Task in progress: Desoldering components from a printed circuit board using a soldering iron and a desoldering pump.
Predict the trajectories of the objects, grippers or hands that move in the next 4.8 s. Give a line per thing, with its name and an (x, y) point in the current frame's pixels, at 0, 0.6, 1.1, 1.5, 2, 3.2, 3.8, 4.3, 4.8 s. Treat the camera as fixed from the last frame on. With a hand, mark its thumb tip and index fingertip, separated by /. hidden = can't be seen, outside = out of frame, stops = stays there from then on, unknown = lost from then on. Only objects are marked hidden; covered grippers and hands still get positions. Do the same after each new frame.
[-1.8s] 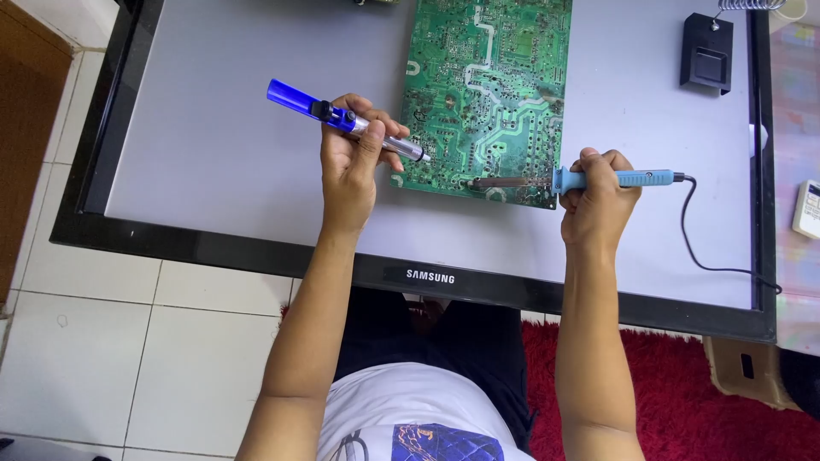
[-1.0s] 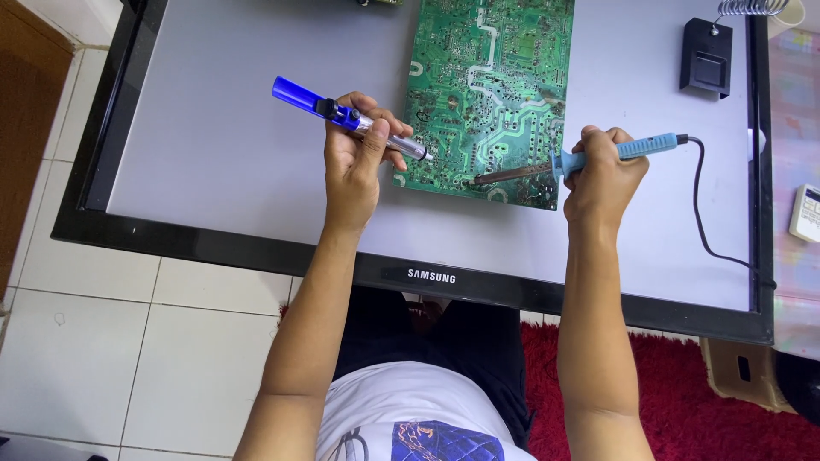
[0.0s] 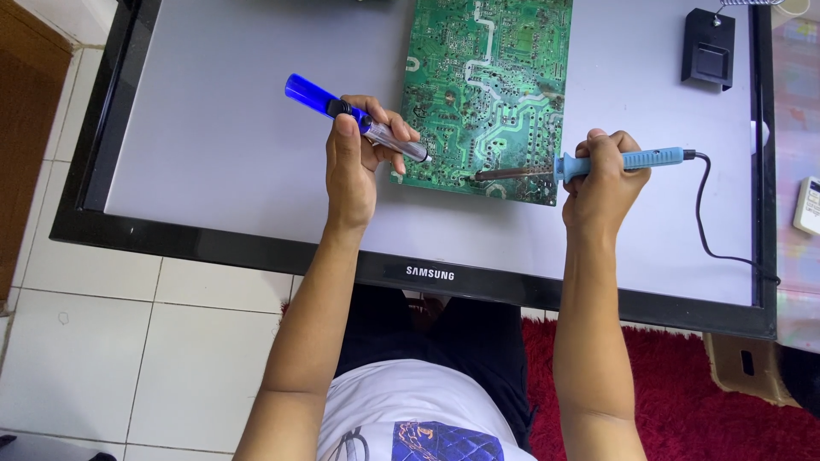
blue and silver desoldering pump: (357, 122) (357, 121) (363, 120) (361, 122) (361, 123) (369, 123) (362, 126) (381, 127) (381, 127)
light blue soldering iron: (583, 166) (582, 165) (574, 163) (566, 163) (567, 143) (578, 170) (580, 154) (578, 154) (583, 161)
left hand: (334, 118)/(380, 119) (336, 113)/(379, 118) (345, 110)/(381, 118) (353, 109)/(379, 119) (354, 110)/(380, 120) (370, 112)/(390, 117) (375, 112)/(370, 107) (395, 116)/(395, 106) (390, 115)/(389, 105)
right hand: (591, 134)/(591, 160) (590, 134)/(590, 160) (571, 126)/(569, 160) (545, 125)/(553, 162) (550, 111)/(557, 144) (553, 130)/(572, 171) (570, 120)/(585, 155) (562, 120)/(578, 154) (591, 125)/(594, 157)

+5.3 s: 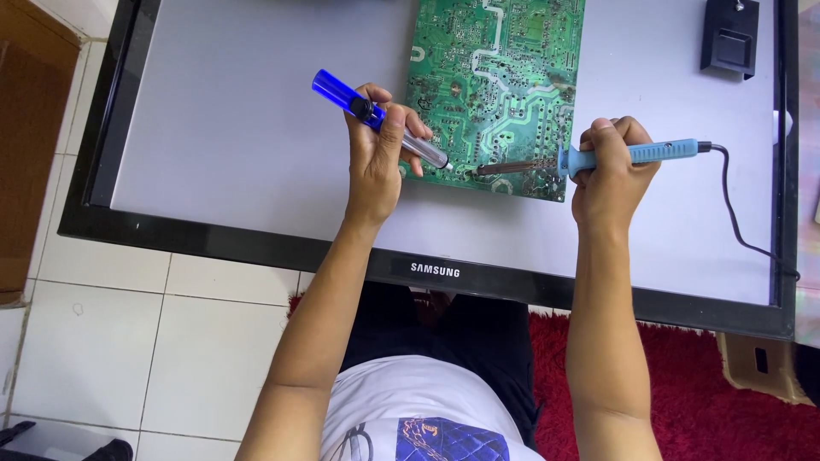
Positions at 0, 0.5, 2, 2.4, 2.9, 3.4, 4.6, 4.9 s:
light blue soldering iron: (591, 159) (587, 179) (589, 184) (589, 179) (585, 123) (587, 119) (590, 132) (591, 135)
right hand: (596, 121)/(599, 153) (592, 148)/(595, 178) (583, 156)/(592, 187) (581, 150)/(593, 183) (576, 92)/(594, 118) (585, 83)/(599, 114) (585, 95)/(588, 123) (589, 100)/(588, 127)

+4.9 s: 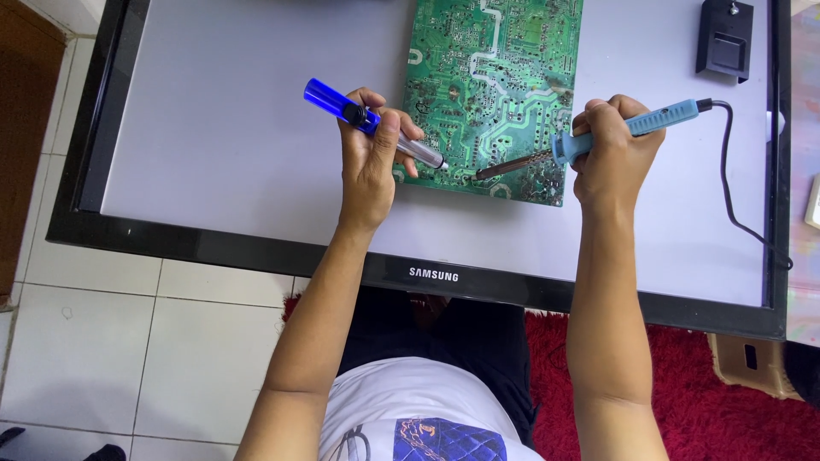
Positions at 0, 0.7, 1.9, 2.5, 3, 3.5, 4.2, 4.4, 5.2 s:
blue and silver desoldering pump: (375, 127) (375, 127) (371, 128) (380, 133) (391, 136) stops
light blue soldering iron: (589, 141) (589, 140) (578, 138) (575, 128) (579, 150) (582, 145) (552, 101) (552, 104) (526, 80)
left hand: (383, 118)/(381, 103) (382, 118)/(381, 104) (380, 119)/(378, 105) (391, 124)/(387, 110) (407, 129)/(400, 116) (414, 131)/(407, 117) stops
right hand: (587, 106)/(586, 133) (591, 103)/(594, 127) (596, 106)/(591, 119) (586, 90)/(585, 106) (601, 118)/(593, 131) (603, 106)/(593, 127) (555, 60)/(562, 81) (555, 74)/(559, 84) (516, 45)/(532, 46)

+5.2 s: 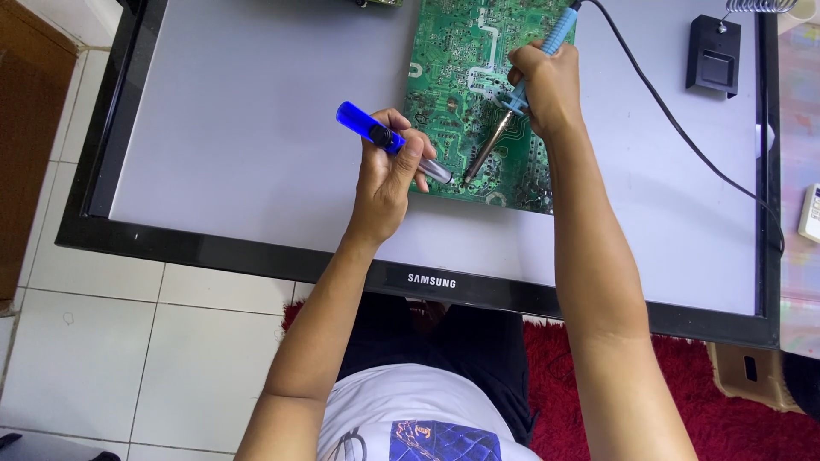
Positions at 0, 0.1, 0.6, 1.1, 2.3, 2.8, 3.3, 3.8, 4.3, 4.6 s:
blue and silver desoldering pump: (395, 145) (394, 145) (391, 145) (404, 148) (436, 147) (363, 105) (351, 119) (333, 109) (373, 119) (385, 123)
light blue soldering iron: (521, 92) (520, 92) (546, 109) (559, 130) (625, 142) (594, 155) (583, 161) (580, 165) (571, 161) (570, 154)
left hand: (414, 140)/(409, 128) (413, 141)/(408, 129) (411, 140)/(401, 125) (423, 144)/(419, 136) (464, 161)/(462, 162) (322, 91)/(375, 112) (349, 108)/(369, 91) (316, 95)/(346, 96) (394, 113)/(376, 98) (404, 117)/(392, 109)
right hand: (511, 59)/(527, 60) (510, 57)/(520, 64) (550, 80)/(556, 87) (572, 100)/(584, 116) (638, 102)/(644, 137) (628, 101)/(599, 139) (619, 104)/(573, 151) (594, 113)/(586, 154) (587, 111)/(578, 149) (585, 107)/(578, 140)

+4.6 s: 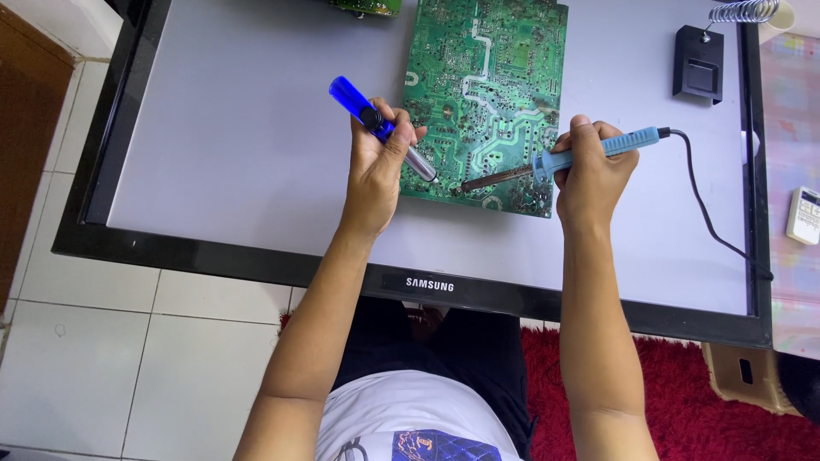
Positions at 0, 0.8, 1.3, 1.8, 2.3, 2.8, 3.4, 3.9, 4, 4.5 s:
blue and silver desoldering pump: (383, 131) (374, 136) (380, 138) (379, 142) (389, 142) (386, 141) (389, 145) (385, 147) stops
light blue soldering iron: (564, 160) (563, 155) (563, 155) (554, 147) (544, 138) (557, 152) (552, 133) (523, 104) (521, 101) (549, 133)
left hand: (402, 124)/(390, 117) (390, 131)/(381, 124) (394, 133)/(385, 125) (392, 138)/(383, 130) (401, 136)/(394, 130) (399, 137)/(390, 131) (403, 142)/(394, 133) (399, 144)/(390, 135) stops
right hand: (577, 114)/(571, 146) (574, 121)/(570, 138) (577, 122)/(569, 141) (571, 121)/(564, 129) (557, 106)/(554, 113) (572, 115)/(568, 128) (567, 96)/(569, 135) (520, 61)/(527, 101) (519, 59)/(528, 99) (562, 106)/(554, 122)

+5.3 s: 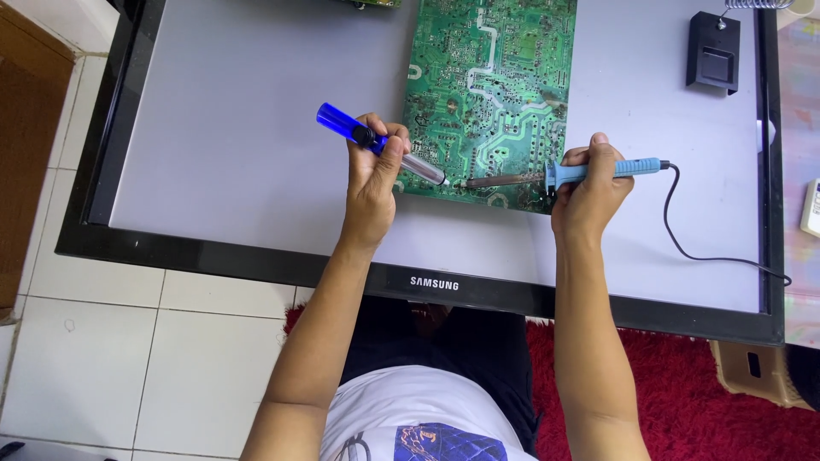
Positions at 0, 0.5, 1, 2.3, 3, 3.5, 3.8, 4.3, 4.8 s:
blue and silver desoldering pump: (382, 146) (378, 149) (380, 152) (350, 125) (345, 132) (354, 130) (359, 131) stops
light blue soldering iron: (566, 174) (570, 175) (569, 179) (569, 156) (569, 165) (567, 152) (561, 143) (557, 131) (554, 134)
left hand: (394, 139)/(385, 135) (379, 139)/(373, 134) (358, 140)/(363, 137) (353, 111)/(370, 114) (326, 111)/(351, 122) (335, 110)/(360, 121) (341, 111)/(363, 121) (349, 113)/(371, 123) (345, 113)/(370, 124)
right hand: (600, 136)/(574, 163) (618, 135)/(582, 164) (603, 138)/(580, 168) (587, 137)/(589, 139) (587, 142)/(595, 149) (580, 127)/(592, 132) (574, 115)/(585, 122) (564, 98)/(575, 107) (565, 103)/(576, 115)

